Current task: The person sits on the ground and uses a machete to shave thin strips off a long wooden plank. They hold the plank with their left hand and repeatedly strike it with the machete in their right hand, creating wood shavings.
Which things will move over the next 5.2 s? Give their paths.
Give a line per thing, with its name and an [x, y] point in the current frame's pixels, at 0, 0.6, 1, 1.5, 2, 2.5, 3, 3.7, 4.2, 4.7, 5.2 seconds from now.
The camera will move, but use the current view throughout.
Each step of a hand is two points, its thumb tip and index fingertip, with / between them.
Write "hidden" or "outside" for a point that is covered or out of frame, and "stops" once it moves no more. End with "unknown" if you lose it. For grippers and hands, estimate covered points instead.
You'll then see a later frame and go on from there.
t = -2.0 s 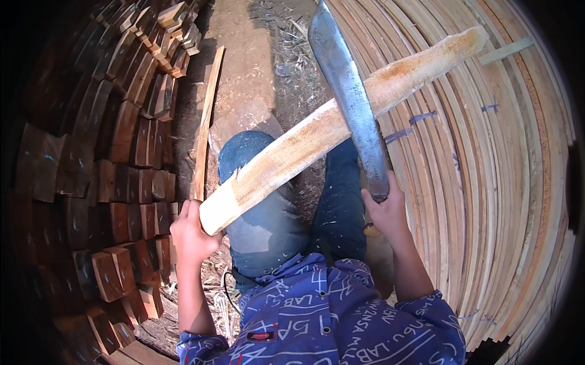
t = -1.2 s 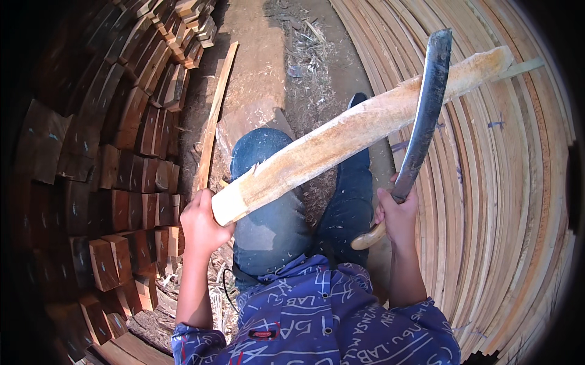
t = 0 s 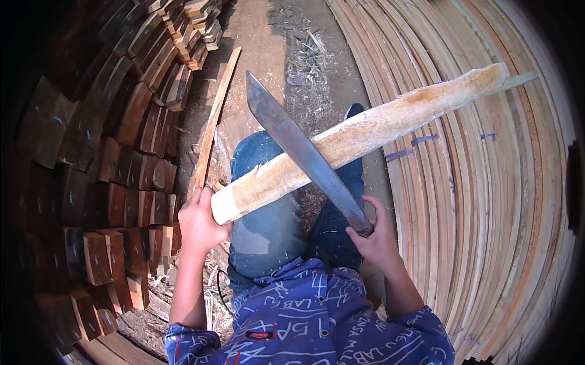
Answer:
machete with wooden handle: [316, 169] [315, 158] [378, 143] [388, 139] [416, 143] [414, 140] [405, 137] [401, 127] [417, 126] [416, 127] [378, 135]
long pale wooden plank: [358, 135] [360, 140] [358, 148] [372, 159] [379, 149] [382, 150] [381, 141] [376, 141] [379, 138] stops
left hand: [226, 215]/[213, 200] [230, 215]/[217, 201] [239, 216]/[228, 200] [255, 227]/[251, 198] [265, 229]/[260, 197] [262, 229]/[255, 193] [264, 229]/[257, 196] [262, 232]/[255, 199] [264, 231]/[257, 202] [261, 229]/[255, 197] [260, 228]/[254, 196]
right hand: [349, 230]/[363, 198] [346, 216]/[363, 186] [352, 215]/[371, 193] [367, 211]/[390, 188] [384, 212]/[404, 190] [382, 208]/[399, 188] [376, 210]/[395, 188] [386, 204]/[403, 181] [386, 205]/[403, 183] [385, 205]/[403, 182] [378, 213]/[395, 188]

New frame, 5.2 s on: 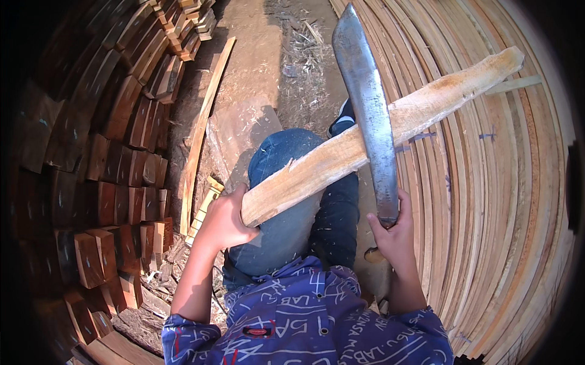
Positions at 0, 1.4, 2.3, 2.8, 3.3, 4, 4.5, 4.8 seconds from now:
machete with wooden handle: [377, 132] [352, 139] [355, 140] [390, 127] [420, 126] [344, 148] [347, 145] [377, 141]
left hand: [251, 227]/[246, 193] [247, 228]/[243, 196] [251, 233]/[244, 201] [249, 230]/[243, 197] [248, 230]/[241, 196] [245, 231]/[236, 199] [245, 234]/[235, 193] [246, 231]/[238, 193]
right hand: [374, 213]/[393, 188] [369, 216]/[387, 187] [372, 217]/[391, 187] [372, 212]/[391, 185] [380, 207]/[399, 181] [361, 223]/[377, 193] [358, 227]/[373, 195] [359, 225]/[378, 193]

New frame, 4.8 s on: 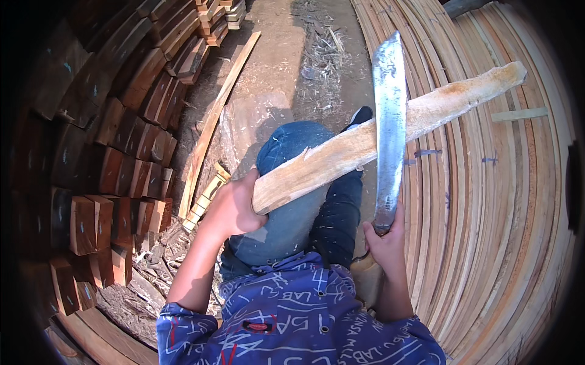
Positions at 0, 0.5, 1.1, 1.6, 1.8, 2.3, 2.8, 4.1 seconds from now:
machete with wooden handle: [390, 146] [352, 145] [348, 145] [355, 138] [380, 141] [331, 155] [392, 152] [411, 166]
long pale wooden plank: [384, 132] [378, 130] [379, 136] [375, 134] [372, 130] [370, 130] [364, 126] [369, 174]
right hand: [366, 224]/[386, 195] [365, 220]/[387, 188] [359, 223]/[383, 187] [356, 217]/[380, 183] [351, 219]/[374, 188] [339, 232]/[358, 195] [361, 221]/[388, 191] [384, 184]/[390, 182]

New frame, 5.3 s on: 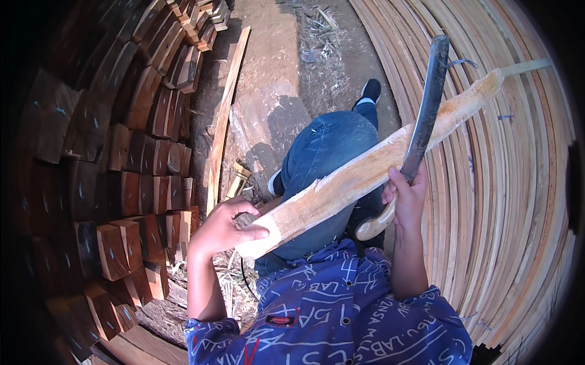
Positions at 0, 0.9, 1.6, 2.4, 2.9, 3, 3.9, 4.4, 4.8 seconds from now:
machete with wooden handle: [422, 137] [430, 76] [418, 80] [405, 99] [345, 134] [340, 142] [339, 131] [342, 124] [398, 80]
long pale wooden plank: [379, 162] [396, 114] [378, 101] [374, 107] [372, 106] [364, 103] [357, 95] [369, 110] [372, 106]
left hand: [264, 236]/[256, 216] [264, 254]/[294, 235] [236, 228]/[283, 205] [255, 246]/[273, 238] [259, 247]/[272, 234] [258, 246]/[270, 234] [259, 253]/[267, 236] [268, 255]/[276, 239] [269, 251]/[276, 235]
right hand: [389, 168]/[401, 157] [393, 145]/[406, 114] [386, 127]/[393, 103] [381, 150]/[391, 136] [393, 174]/[405, 160] [391, 168]/[401, 157] [395, 146]/[396, 145] [402, 143]/[414, 143] [434, 149]/[439, 145]

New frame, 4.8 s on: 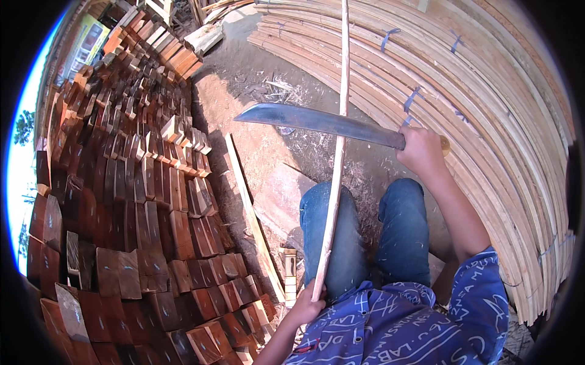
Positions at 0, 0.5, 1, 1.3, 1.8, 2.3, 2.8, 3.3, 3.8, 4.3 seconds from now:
machete with wooden handle: [334, 124] [319, 121] [313, 192] [321, 183] [310, 200] [306, 212] [297, 220] [300, 214] [296, 203] [304, 196]
long pale wooden plank: [340, 151] [338, 152] [335, 153] [338, 148] [333, 142] [330, 145] [320, 151] stops
right hand: [400, 152]/[403, 144] [385, 144]/[388, 139] [371, 167]/[377, 160] [380, 166]/[385, 157] [372, 176]/[373, 170] [365, 181]/[366, 176] [361, 204]/[363, 196] [358, 204]/[362, 196] [358, 199]/[361, 193] [362, 187]/[366, 183]

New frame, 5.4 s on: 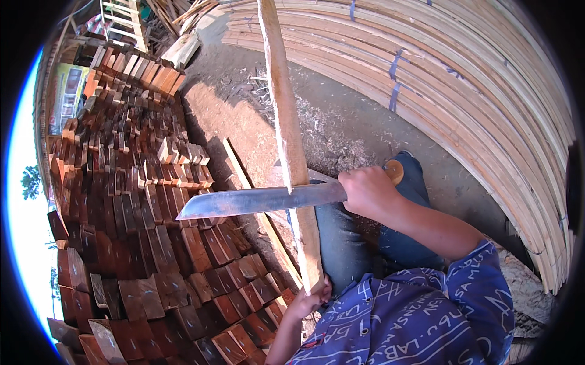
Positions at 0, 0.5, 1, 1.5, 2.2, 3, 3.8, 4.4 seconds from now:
machete with wooden handle: [282, 198] [280, 231] [286, 195] [285, 223] [288, 222] [287, 212] [291, 114] [344, 163]
long pale wooden plank: [290, 141] [295, 141] [299, 147] [298, 149] [306, 156] [311, 154] [319, 138] [324, 116]
left hand: [320, 301]/[327, 282] [319, 301]/[327, 282] [319, 302]/[328, 285] [319, 305]/[329, 287] [324, 312]/[331, 296] [324, 310]/[332, 295] [322, 299]/[325, 285] [324, 295]/[326, 280]
right hand: [348, 194]/[349, 187] [346, 216]/[346, 208] [342, 164]/[346, 162] [345, 201]/[346, 197] [343, 193]/[344, 185] [352, 195]/[353, 190] [368, 126]/[371, 119] [372, 229]/[381, 232]

